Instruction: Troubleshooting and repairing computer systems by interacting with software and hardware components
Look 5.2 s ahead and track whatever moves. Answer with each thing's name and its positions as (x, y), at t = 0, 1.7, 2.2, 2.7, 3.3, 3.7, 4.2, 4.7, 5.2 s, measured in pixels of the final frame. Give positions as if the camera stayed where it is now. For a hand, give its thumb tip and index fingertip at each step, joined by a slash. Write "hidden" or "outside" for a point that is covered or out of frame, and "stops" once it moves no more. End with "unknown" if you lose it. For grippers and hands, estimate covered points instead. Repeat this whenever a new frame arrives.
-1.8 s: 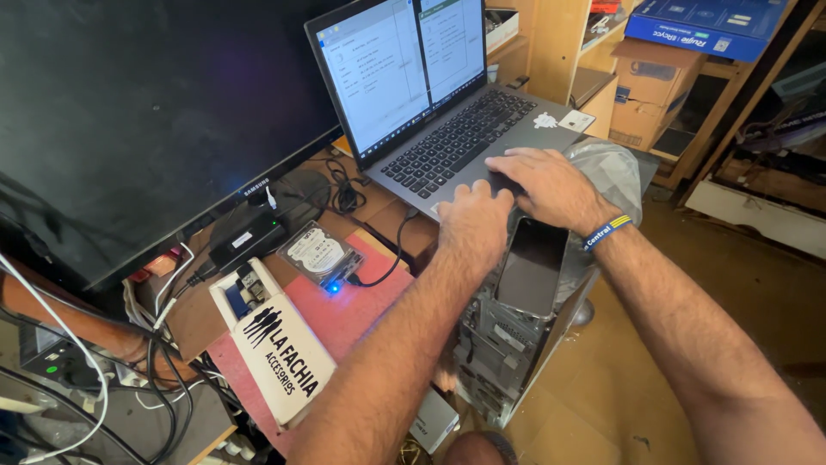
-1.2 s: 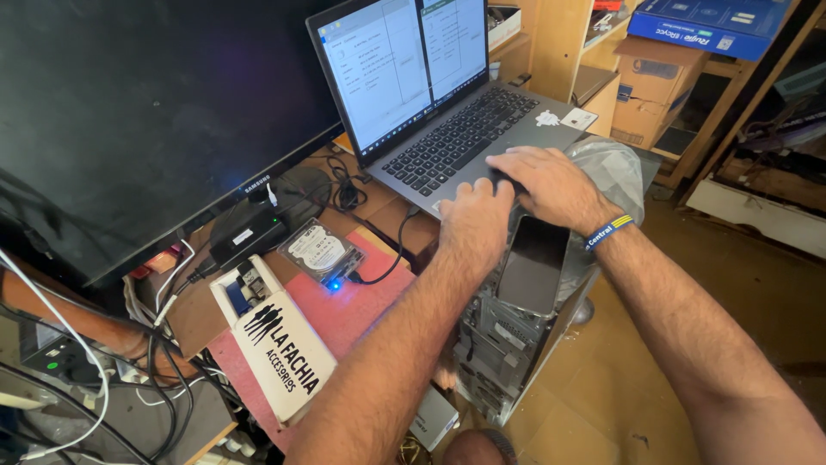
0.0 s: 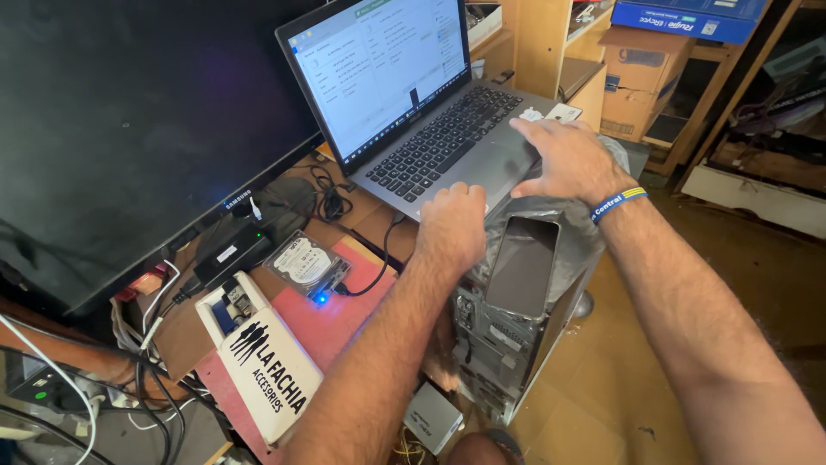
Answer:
left hand: (471, 222)/(475, 209) (512, 423)/(507, 377) outside outside unknown
right hand: (513, 197)/(513, 122) (580, 420)/(574, 374) unknown

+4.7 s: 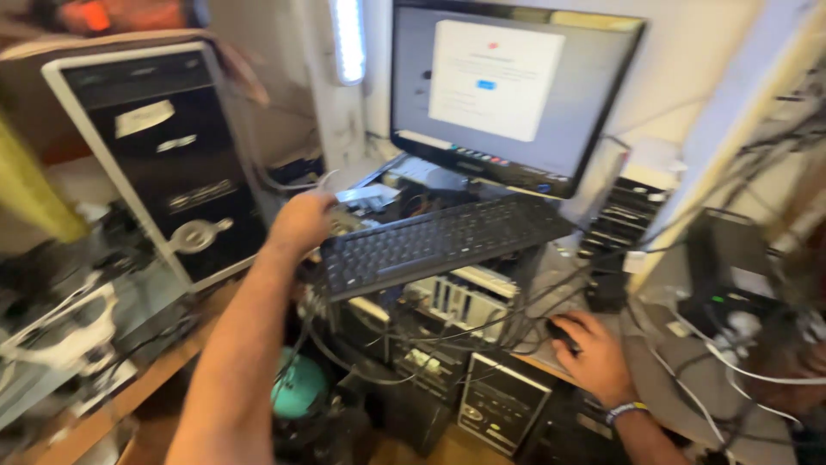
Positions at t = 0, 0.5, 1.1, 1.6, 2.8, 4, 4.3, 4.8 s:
left hand: (323, 215)/(336, 206) (327, 298)/(325, 272) (387, 380)/(374, 350) (372, 367)/(351, 329) (383, 368)/(365, 332) (380, 368)/(361, 333) stops

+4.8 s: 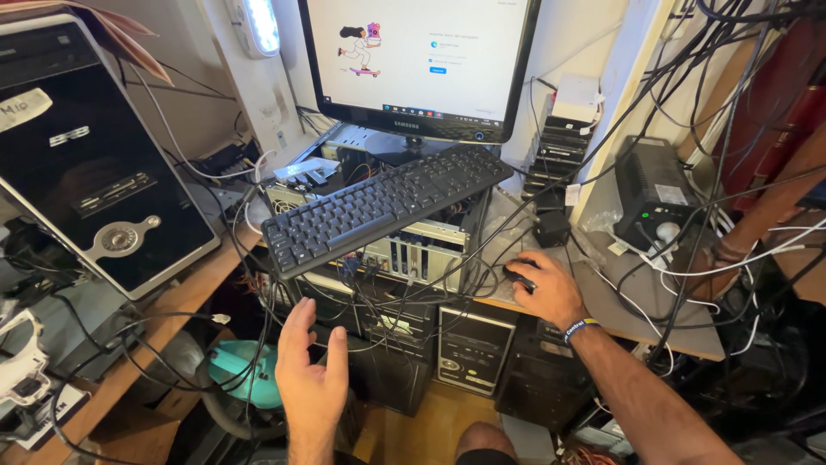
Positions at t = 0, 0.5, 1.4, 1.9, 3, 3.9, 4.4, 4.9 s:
left hand: (337, 333)/(312, 303) (311, 350)/(325, 346) (333, 337)/(270, 303) (333, 336)/(274, 302) stops

